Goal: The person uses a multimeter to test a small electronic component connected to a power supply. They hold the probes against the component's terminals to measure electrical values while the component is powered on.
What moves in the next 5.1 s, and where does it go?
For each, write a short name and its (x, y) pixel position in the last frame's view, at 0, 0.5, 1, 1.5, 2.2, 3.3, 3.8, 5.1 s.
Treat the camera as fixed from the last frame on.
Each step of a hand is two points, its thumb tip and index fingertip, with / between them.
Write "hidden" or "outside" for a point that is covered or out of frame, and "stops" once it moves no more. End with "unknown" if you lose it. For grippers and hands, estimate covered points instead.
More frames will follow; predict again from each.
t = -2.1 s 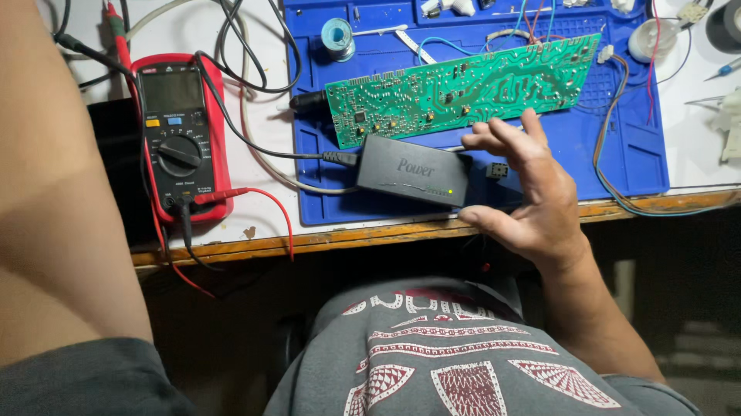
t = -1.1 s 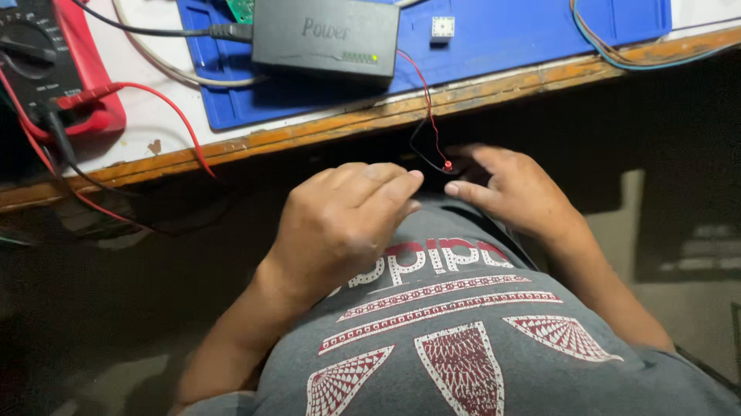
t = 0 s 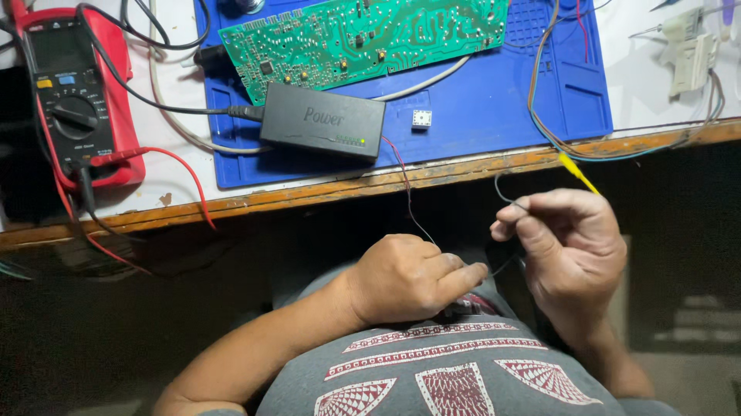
yellow test hook clip: (577, 171) (471, 156) (437, 175) (458, 182) (459, 154) (461, 148) (450, 139) (446, 138)
left hand: (465, 270)/(481, 270) (449, 217)/(449, 172) (465, 239)/(472, 232) (443, 251)/(474, 239) (418, 125)/(415, 112) (417, 130)/(415, 130) (420, 130)/(419, 128) (424, 132)/(422, 127)
right hand: (520, 220)/(538, 204) (483, 218)/(474, 219) (468, 199)/(459, 175) (466, 204)/(456, 174) (462, 171)/(464, 148) (462, 168)/(468, 138) (483, 160)/(484, 159) (487, 153)/(476, 150)

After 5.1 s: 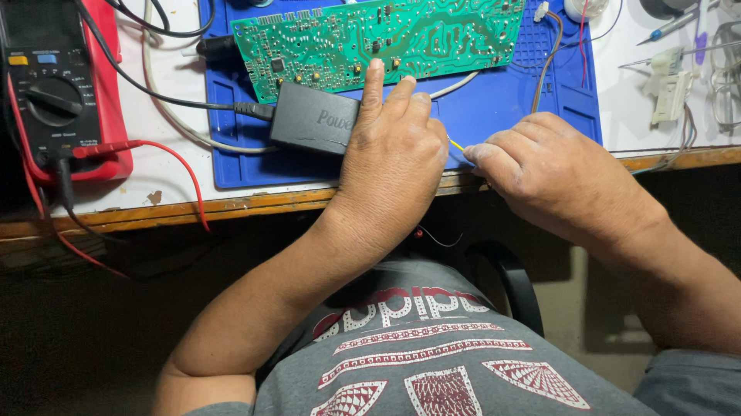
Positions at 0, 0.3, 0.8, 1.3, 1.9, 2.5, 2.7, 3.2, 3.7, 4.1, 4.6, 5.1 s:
yellow test hook clip: (459, 147) (459, 146) (460, 147) (468, 158) (443, 174) stops
red test hook clip: (419, 233) (419, 233) (419, 233) (419, 233) (419, 233) (419, 233) (429, 237) (421, 266) (413, 248) (472, 216) (469, 176) (465, 142)
left hand: (435, 139)/(432, 134) (435, 138)/(432, 136) (432, 138)/(431, 139) (430, 136)/(430, 138) (425, 140)/(422, 142) (413, 258)/(411, 223) (432, 244)/(436, 242) (413, 271)/(429, 238) (419, 254)/(419, 259) (377, 249)/(389, 247) (460, 185)/(459, 183) (465, 163)/(462, 134)
right hand: (495, 164)/(486, 160) (489, 166)/(480, 159) (493, 161)/(488, 162) (493, 164)/(476, 142) (478, 191)/(486, 137) (506, 254)/(504, 247) (468, 246)/(467, 235) (442, 241)/(442, 242) (410, 263)/(412, 246) (475, 185)/(490, 163) (481, 152)/(486, 140) (471, 141)/(472, 127)

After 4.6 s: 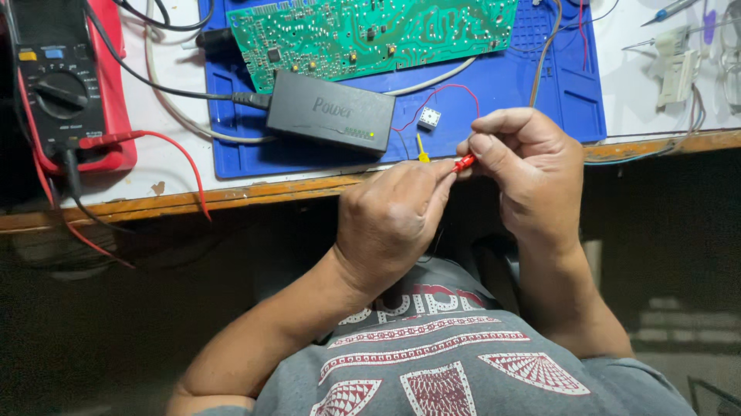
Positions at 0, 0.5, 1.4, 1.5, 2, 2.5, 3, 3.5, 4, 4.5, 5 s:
yellow test hook clip: (423, 153) (423, 153) (423, 153) (423, 153) (423, 153) (423, 153) (451, 155) (480, 157) (511, 160) (498, 153) (491, 154)
red test hook clip: (463, 164) (459, 129) (446, 111) (447, 112) (455, 102) (465, 100) stops
small white cube relay: (430, 118) (430, 118) (437, 116) (438, 116) (439, 113) (441, 109) (441, 109) (466, 120) (484, 127) (471, 131) (470, 133)
left hand: (452, 171)/(450, 169) (457, 149)/(452, 119) (430, 117)/(424, 116) (430, 117)/(424, 116) (428, 112)/(426, 106) (414, 133)/(414, 124) (427, 148)/(427, 138) (461, 122)/(464, 114) (462, 136)/(462, 124) (459, 144)/(450, 134) (459, 147)/(449, 135)
right hand: (474, 138)/(479, 126) (464, 127)/(464, 114) (459, 106)/(450, 96) (461, 107)/(451, 95) (461, 112)/(457, 76) (434, 176)/(438, 147) (429, 167)/(430, 150) (464, 179)/(469, 158) (485, 181)/(485, 160) stops

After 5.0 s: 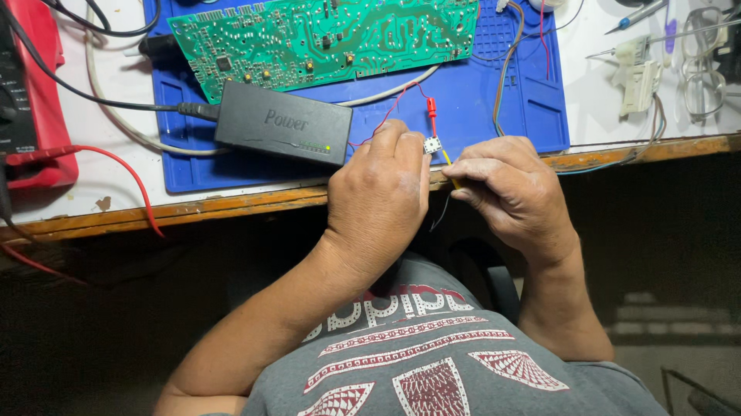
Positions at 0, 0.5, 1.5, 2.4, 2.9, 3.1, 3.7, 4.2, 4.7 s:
yellow test hook clip: (450, 169) (450, 171) (451, 172) (444, 159) (444, 160) (444, 160) (444, 154) (464, 180) (468, 150)
left hand: (425, 158)/(414, 146) (425, 157)/(415, 149) (425, 153)/(415, 149) (426, 148)/(414, 159) (426, 151)/(415, 156) (428, 152)/(416, 155) (429, 145)/(415, 155) (435, 153)/(420, 148) (433, 175)/(432, 159)
right hand: (449, 191)/(449, 172) (448, 189)/(448, 170) (450, 191)/(450, 172) (455, 181)/(437, 172) (458, 182)/(437, 172) (456, 183)/(436, 172) (463, 171)/(441, 162) (453, 183)/(450, 157) (469, 181)/(464, 160)

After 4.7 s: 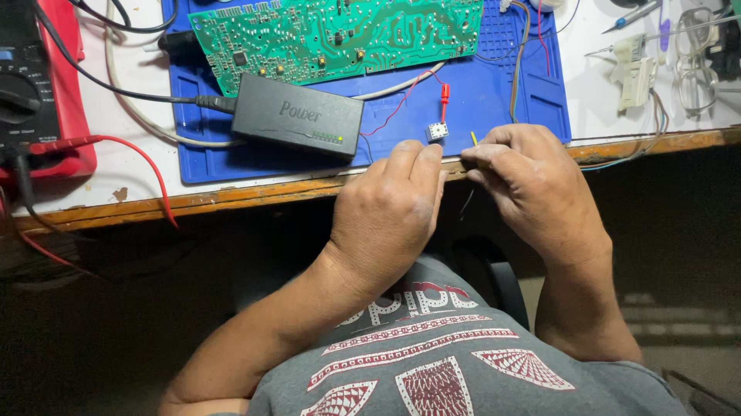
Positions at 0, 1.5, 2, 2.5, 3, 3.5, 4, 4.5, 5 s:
yellow test hook clip: (475, 141) hidden (472, 143) (469, 134) (465, 131) stops
small white cube relay: (437, 132) (454, 126) (446, 131) stops
left hand: (440, 166)/(440, 151) (447, 137)/(440, 115) (435, 138)/(427, 143) stops

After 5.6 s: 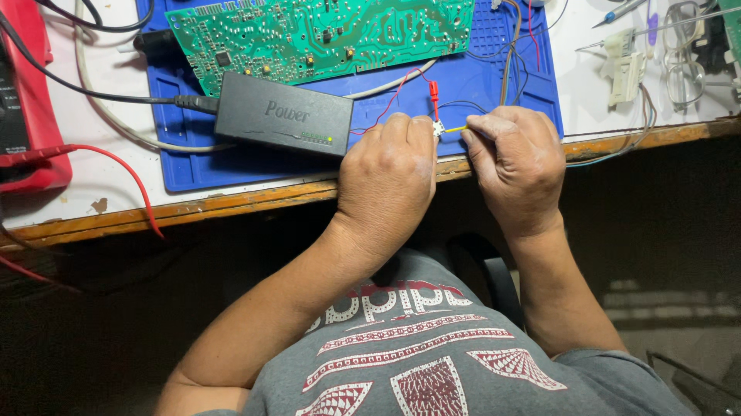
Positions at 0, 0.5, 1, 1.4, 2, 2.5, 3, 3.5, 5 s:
small white cube relay: (438, 128) (437, 128) (437, 131) (420, 138) stops
red and black multimeter probes: hidden hidden hidden hidden outside outside outside outside (292, 214)
red multimeter with rotary dial: (23, 98) (23, 98) (23, 98) (23, 98) (23, 98) (23, 98) (23, 98) outside outside
left hand: (429, 136)/(418, 144) (430, 139)/(419, 140) (431, 157)/(423, 126) (267, 270)/(259, 254) outside outside outside outside outside
right hand: (466, 126)/(471, 120) (462, 130)/(472, 116) (459, 138)/(481, 111) (493, 196)/(486, 193) (322, 284)/(313, 269) (271, 206)/(240, 175) (39, 82)/(37, 72) (46, 98)/(71, 102) (319, 255)/(296, 218)

